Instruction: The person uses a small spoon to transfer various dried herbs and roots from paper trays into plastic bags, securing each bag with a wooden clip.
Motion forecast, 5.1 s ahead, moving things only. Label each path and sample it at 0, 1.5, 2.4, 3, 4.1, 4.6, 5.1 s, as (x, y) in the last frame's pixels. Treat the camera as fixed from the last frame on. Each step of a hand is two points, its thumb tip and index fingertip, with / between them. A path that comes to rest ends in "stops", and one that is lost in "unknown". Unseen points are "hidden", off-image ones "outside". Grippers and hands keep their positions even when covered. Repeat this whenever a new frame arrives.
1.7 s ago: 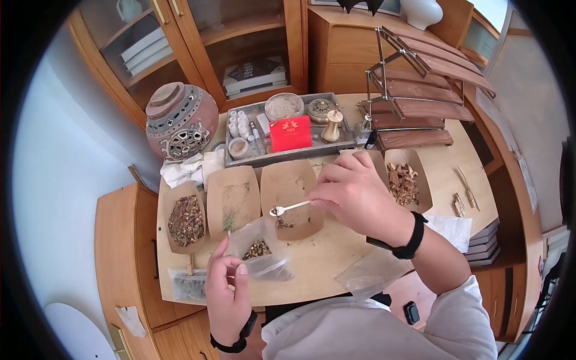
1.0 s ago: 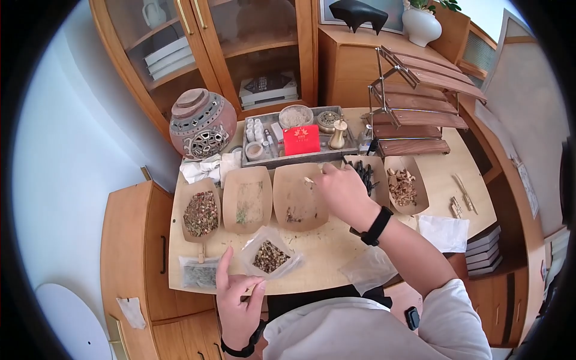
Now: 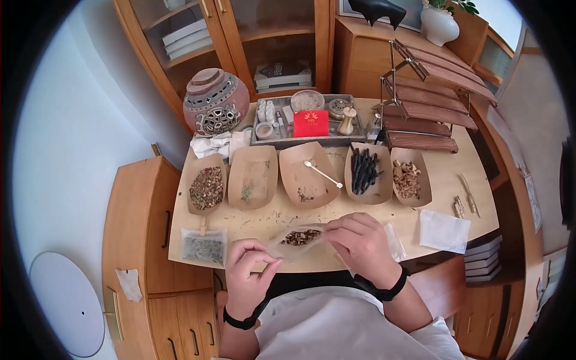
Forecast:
plastic bag of brown herb mix: (299, 239) (312, 240) (314, 245) (341, 249) (325, 218) (297, 237) (268, 244)
wooden clip: (457, 208) (457, 208) (457, 208) (457, 208) (431, 204) (303, 242) (265, 224)
clear plastic zip bag: (392, 243) (392, 243) (392, 243) (392, 243) (392, 243) (392, 243) (360, 254)
left hand: (280, 264)/(271, 258) (287, 233)/(285, 227) (297, 242)/(294, 241) (308, 248)/(303, 246) (289, 229)/(292, 222) (285, 244)/(288, 239) (246, 236)/(247, 229)
right hand: (332, 241)/(330, 237) (326, 227)/(326, 226) (332, 243)/(326, 243) (352, 248)/(362, 240) (428, 204)/(435, 182) (310, 246)/(308, 226) (360, 252)/(362, 229)

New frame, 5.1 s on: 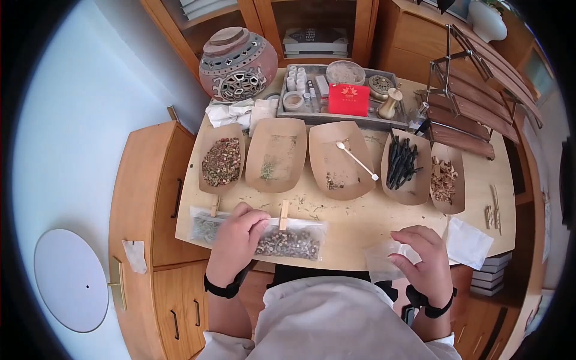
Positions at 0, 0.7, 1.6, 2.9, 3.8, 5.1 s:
plastic bag of brown herb mix: (288, 239) (295, 240) (323, 227) stops
clear plastic zip bag: (385, 260) (386, 249) (390, 239) (391, 222) (389, 176) (296, 119)
left hand: (263, 225)/(264, 217) (291, 259)/(288, 240) (368, 270)/(370, 246) (389, 240)/(406, 180) (399, 195)/(395, 140) (309, 123)/(259, 86)
right hand: (388, 261)/(395, 237) (399, 253)/(410, 236) (412, 243)/(422, 242) (395, 229)/(397, 211) (405, 195)/(405, 178) (492, 150)/(496, 147)

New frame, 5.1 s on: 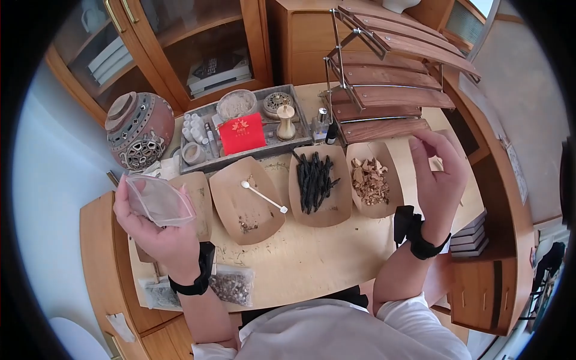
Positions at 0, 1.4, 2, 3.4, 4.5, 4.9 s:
clear plastic zip bag: (160, 200) (251, 202) (253, 205) (245, 204) (253, 208) (247, 206)
black dried root stick: hidden (261, 204) (252, 203) (248, 203) hidden hidden
left hand: (185, 190)/(126, 177) (273, 220)/(243, 166) (273, 222)/(246, 166) (268, 217)/(237, 161) (263, 218)/(244, 164) (259, 216)/(236, 162)
right hand: (411, 140)/(414, 134) (287, 214)/(284, 202) (315, 166)/(314, 158) (293, 213)/(287, 199) (329, 159)/(332, 156) (335, 166)/(332, 164)

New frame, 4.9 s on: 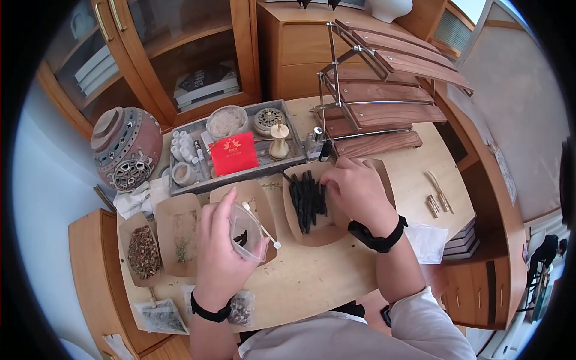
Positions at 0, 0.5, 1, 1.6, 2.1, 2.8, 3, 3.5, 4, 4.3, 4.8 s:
clear plastic zip bag: (246, 232) (248, 234) (247, 235) (256, 241) (252, 244) (245, 239) (244, 240) (245, 239) (246, 241) (251, 247) (252, 250)
black dried root stick: hidden hidden (328, 197) (261, 249) hidden hidden hidden hidden hidden hidden hidden
black dried root stick: hidden hidden hidden hidden hidden hidden hidden (329, 194) (271, 237) (269, 252) (251, 257)
left hand: (257, 241)/(232, 189) (258, 243)/(234, 189) (259, 245)/(233, 190) (270, 252)/(244, 194) (275, 255)/(244, 197) (256, 245)/(229, 190) (256, 245)/(227, 190) (257, 246)/(226, 190) (262, 246)/(231, 190) (267, 252)/(239, 196) (266, 258)/(246, 201)
right hand: (330, 186)/(327, 183) (324, 197)/(323, 190) (338, 198)/(338, 193) (292, 261)/(286, 252) (270, 268)/(258, 258) (320, 224)/(334, 217) (321, 223)/(336, 218) (336, 201)/(344, 201) (306, 237)/(301, 226) (295, 258)/(288, 248) (274, 261)/(261, 256)

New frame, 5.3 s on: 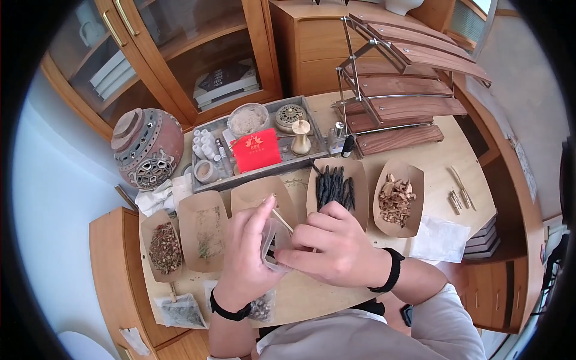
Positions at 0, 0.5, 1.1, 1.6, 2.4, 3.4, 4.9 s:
clear plastic zip bag: (275, 244) (272, 238) (265, 234) (266, 235) (260, 237) (257, 233) (262, 235)
paper tray of tan root slices: (399, 199) (399, 199) (399, 199) (399, 199) (409, 202) (418, 183) (418, 183)
left hand: (291, 254)/(270, 198) (284, 246)/(254, 189) (278, 242)/(247, 185) (276, 242)/(244, 186) (274, 246)/(240, 186) (274, 240)/(236, 185) (280, 241)/(248, 190)
right hand: (298, 260)/(281, 255) (352, 182)/(355, 178) (354, 190)/(361, 187) (354, 188)/(359, 186) (392, 173)/(401, 173) (346, 173)/(347, 164) (310, 227)/(313, 223)

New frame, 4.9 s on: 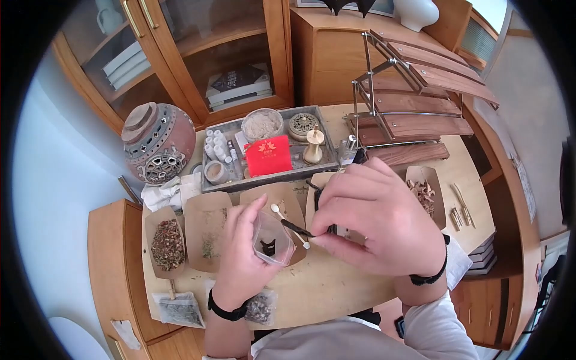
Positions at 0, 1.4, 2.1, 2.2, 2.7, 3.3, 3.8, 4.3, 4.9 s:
clear plastic zip bag: (273, 239) (264, 237) (267, 239) (268, 240) (261, 239) (260, 247) (265, 247) (258, 249) (267, 252)
black dried root stick: hidden hidden (338, 166) (333, 183) (260, 248) (259, 246) (267, 249) (258, 250) (268, 245)
left hand: (289, 246)/(263, 195) (282, 247)/(248, 189) (284, 246)/(251, 191) (286, 247)/(254, 192) (291, 248)/(236, 190) (289, 253)/(239, 198) (291, 255)/(253, 207) (293, 261)/(253, 210) (292, 258)/(268, 225)
right hand: (325, 234)/(329, 231) (348, 177)/(350, 178) (348, 169)/(349, 166) (341, 180)/(340, 168) (291, 264)/(286, 257) (277, 249)/(273, 242) (287, 249)/(278, 240) (272, 259)/(258, 237) (285, 253)/(281, 244)

